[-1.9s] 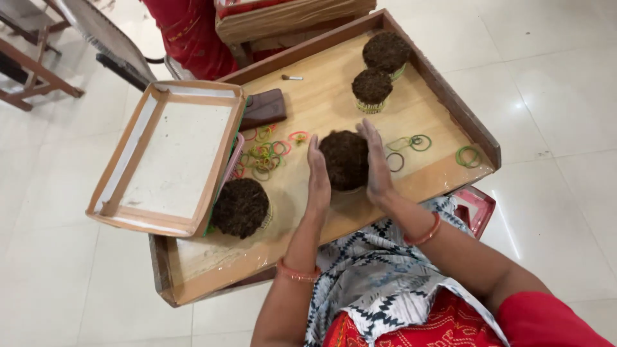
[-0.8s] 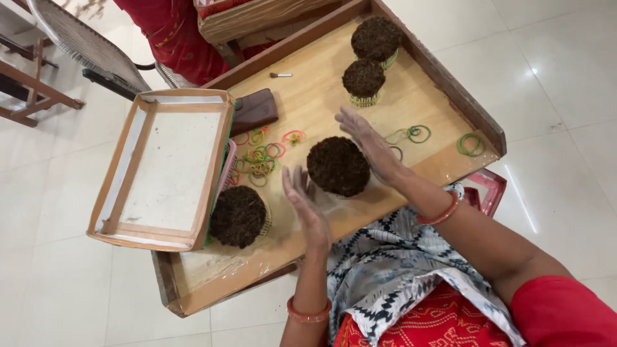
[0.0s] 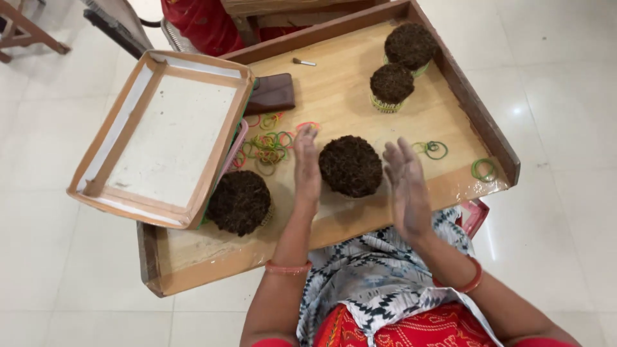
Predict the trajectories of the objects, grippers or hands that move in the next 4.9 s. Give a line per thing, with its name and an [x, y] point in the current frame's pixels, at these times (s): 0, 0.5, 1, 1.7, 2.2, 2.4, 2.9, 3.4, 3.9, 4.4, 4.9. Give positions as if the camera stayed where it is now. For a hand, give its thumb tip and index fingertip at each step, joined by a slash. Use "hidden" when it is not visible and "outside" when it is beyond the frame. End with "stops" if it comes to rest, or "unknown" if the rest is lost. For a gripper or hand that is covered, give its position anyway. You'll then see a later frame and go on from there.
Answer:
round bundle of brown-bristled brush heads: [351, 167] [344, 173] [352, 169] [345, 163] [343, 167] [338, 171] [350, 170] [344, 181] [345, 190] [343, 200] [340, 188]
left hand: [306, 146]/[307, 129] [303, 198]/[296, 170] [292, 173]/[296, 149] [293, 188]/[289, 162] [313, 170]/[311, 148] [297, 176]/[323, 158] [310, 155]/[320, 137] [308, 175]/[307, 151] [357, 225]/[319, 156] [349, 234]/[328, 167] [346, 229]/[326, 161]
right hand: [400, 164]/[389, 136] [327, 199]/[323, 145] [398, 148]/[385, 120] [326, 191]/[319, 137] [346, 206]/[372, 133] [343, 212]/[372, 137] [351, 208]/[369, 131] [362, 220]/[360, 144] [364, 222]/[352, 158] [373, 225]/[351, 171] [371, 211]/[361, 157]

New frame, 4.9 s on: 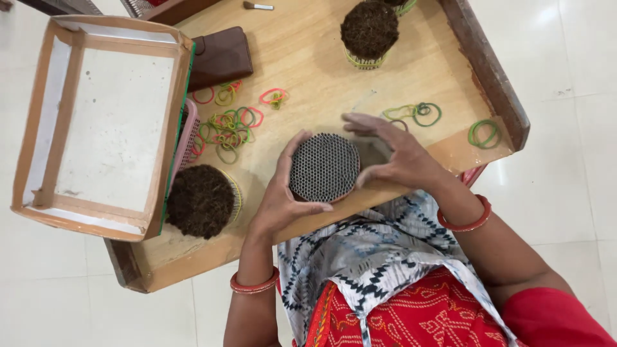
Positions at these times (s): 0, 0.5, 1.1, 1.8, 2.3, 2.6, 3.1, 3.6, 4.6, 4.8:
round bundle of brown-bristled brush heads: [324, 169] [333, 150] [339, 146] [337, 146] [324, 139] [327, 139] [328, 142] [325, 144] [329, 150] [329, 152]
left hand: [333, 219]/[305, 136] [339, 196]/[380, 139] [353, 202]/[382, 140] [367, 165]/[379, 140] [360, 147]/[360, 125] [364, 136]/[355, 115] [359, 175]/[300, 112] [312, 175]/[267, 119] [300, 131]/[313, 116] [302, 129]/[314, 119]
right hand: [362, 195]/[347, 128] [369, 190]/[352, 177] [373, 190]/[366, 174] [379, 278]/[395, 272] [440, 263]/[397, 216] [523, 145]/[471, 102] [357, 157]/[350, 99] [324, 180]/[341, 97] [337, 195]/[327, 114] [336, 196]/[323, 123]

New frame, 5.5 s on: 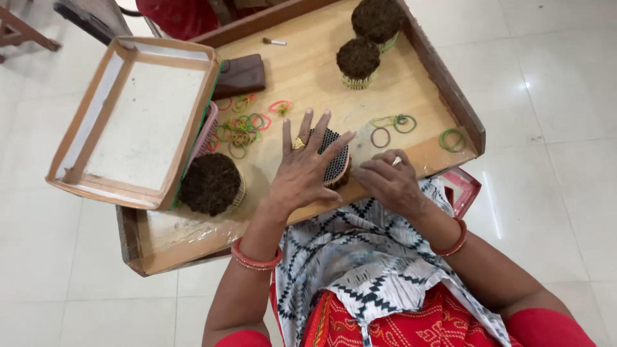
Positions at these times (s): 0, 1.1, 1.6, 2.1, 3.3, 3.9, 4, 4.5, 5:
round bundle of brown-bristled brush heads: [326, 158] [327, 156] [323, 150] [319, 147] [334, 161] [338, 165] [339, 160] [355, 160] [354, 143]
left hand: [338, 198]/[348, 127] [339, 203]/[357, 139] [347, 167]/[350, 134] [346, 155]/[342, 127] [310, 168]/[284, 132] [314, 153]/[319, 147] [314, 162]/[315, 146] [372, 196]/[309, 130] [314, 186]/[287, 155]
right hand: [362, 175]/[357, 165] [351, 182]/[345, 171] [385, 249]/[382, 247] [446, 215]/[390, 176] [334, 194]/[339, 126] [342, 197]/[333, 135] [343, 195]/[337, 129] [396, 140]/[365, 121] [340, 173]/[327, 124]

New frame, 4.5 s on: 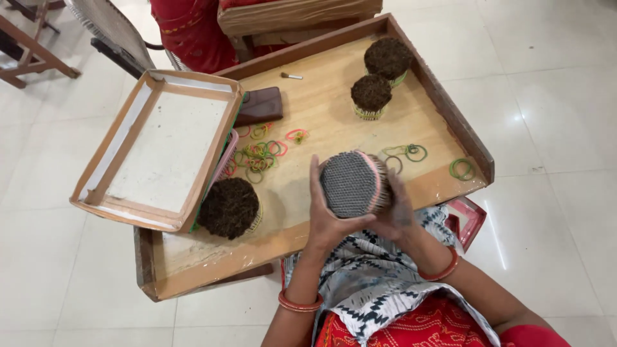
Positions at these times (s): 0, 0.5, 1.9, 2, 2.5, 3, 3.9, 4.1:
round bundle of brown-bristled brush heads: [354, 184] [352, 169] [349, 149] [344, 155] [344, 166] [344, 166] [341, 199] [343, 197]
left hand: [372, 217]/[310, 158] [316, 210]/[290, 182] [318, 198]/[301, 175] [314, 198]/[297, 176] [319, 203]/[304, 180] [319, 208]/[304, 184] [345, 229]/[303, 180] [348, 227]/[309, 179]
right hand: [391, 164]/[361, 148] [340, 198]/[326, 152] [325, 179]/[330, 136] [327, 193]/[323, 133] [336, 195]/[322, 151] [335, 196]/[323, 151] [340, 148]/[336, 143] [306, 148]/[307, 144]

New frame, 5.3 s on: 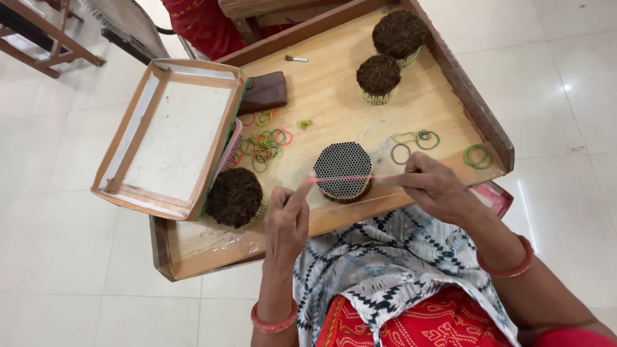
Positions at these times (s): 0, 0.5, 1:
pink rubber band: [342, 178] [336, 147] [310, 162]
left hand: [303, 201]/[309, 181] [306, 177]/[314, 157] [304, 173]/[305, 164]
right hand: [403, 180]/[389, 172] [358, 142]/[356, 149] [349, 133]/[347, 134]

